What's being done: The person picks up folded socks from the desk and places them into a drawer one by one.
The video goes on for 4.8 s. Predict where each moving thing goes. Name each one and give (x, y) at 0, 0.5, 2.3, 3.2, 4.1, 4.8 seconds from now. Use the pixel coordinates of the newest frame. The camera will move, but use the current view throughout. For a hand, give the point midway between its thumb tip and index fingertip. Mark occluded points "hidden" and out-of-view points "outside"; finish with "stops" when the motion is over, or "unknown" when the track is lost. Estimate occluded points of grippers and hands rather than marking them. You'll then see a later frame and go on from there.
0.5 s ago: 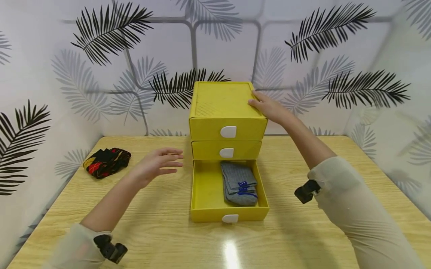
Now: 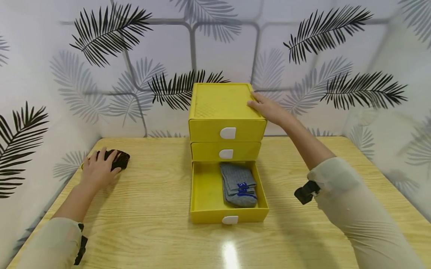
black, red and yellow argyle socks: (109, 159) (119, 162) (147, 172) (151, 176) (160, 173) (188, 185)
left hand: (128, 158) (141, 163) (150, 168) (156, 169) (163, 167) (187, 176)

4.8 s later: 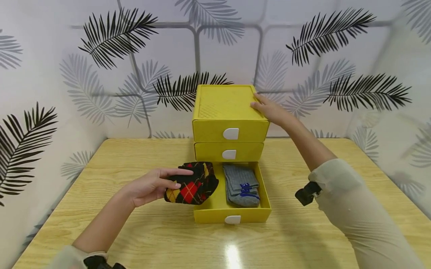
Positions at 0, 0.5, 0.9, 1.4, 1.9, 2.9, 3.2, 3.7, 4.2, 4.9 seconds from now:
black, red and yellow argyle socks: (192, 183) (213, 185) (217, 185) (216, 189) (210, 179) stops
yellow drawer with white handle: (231, 198) (231, 198) (231, 198) (231, 198) (231, 198) (231, 197) (231, 193) (229, 184) (229, 181) hidden
left hand: (191, 175) (212, 176) (218, 179) (218, 177) (237, 195) (235, 210) (234, 204) (231, 192) (231, 185) unknown

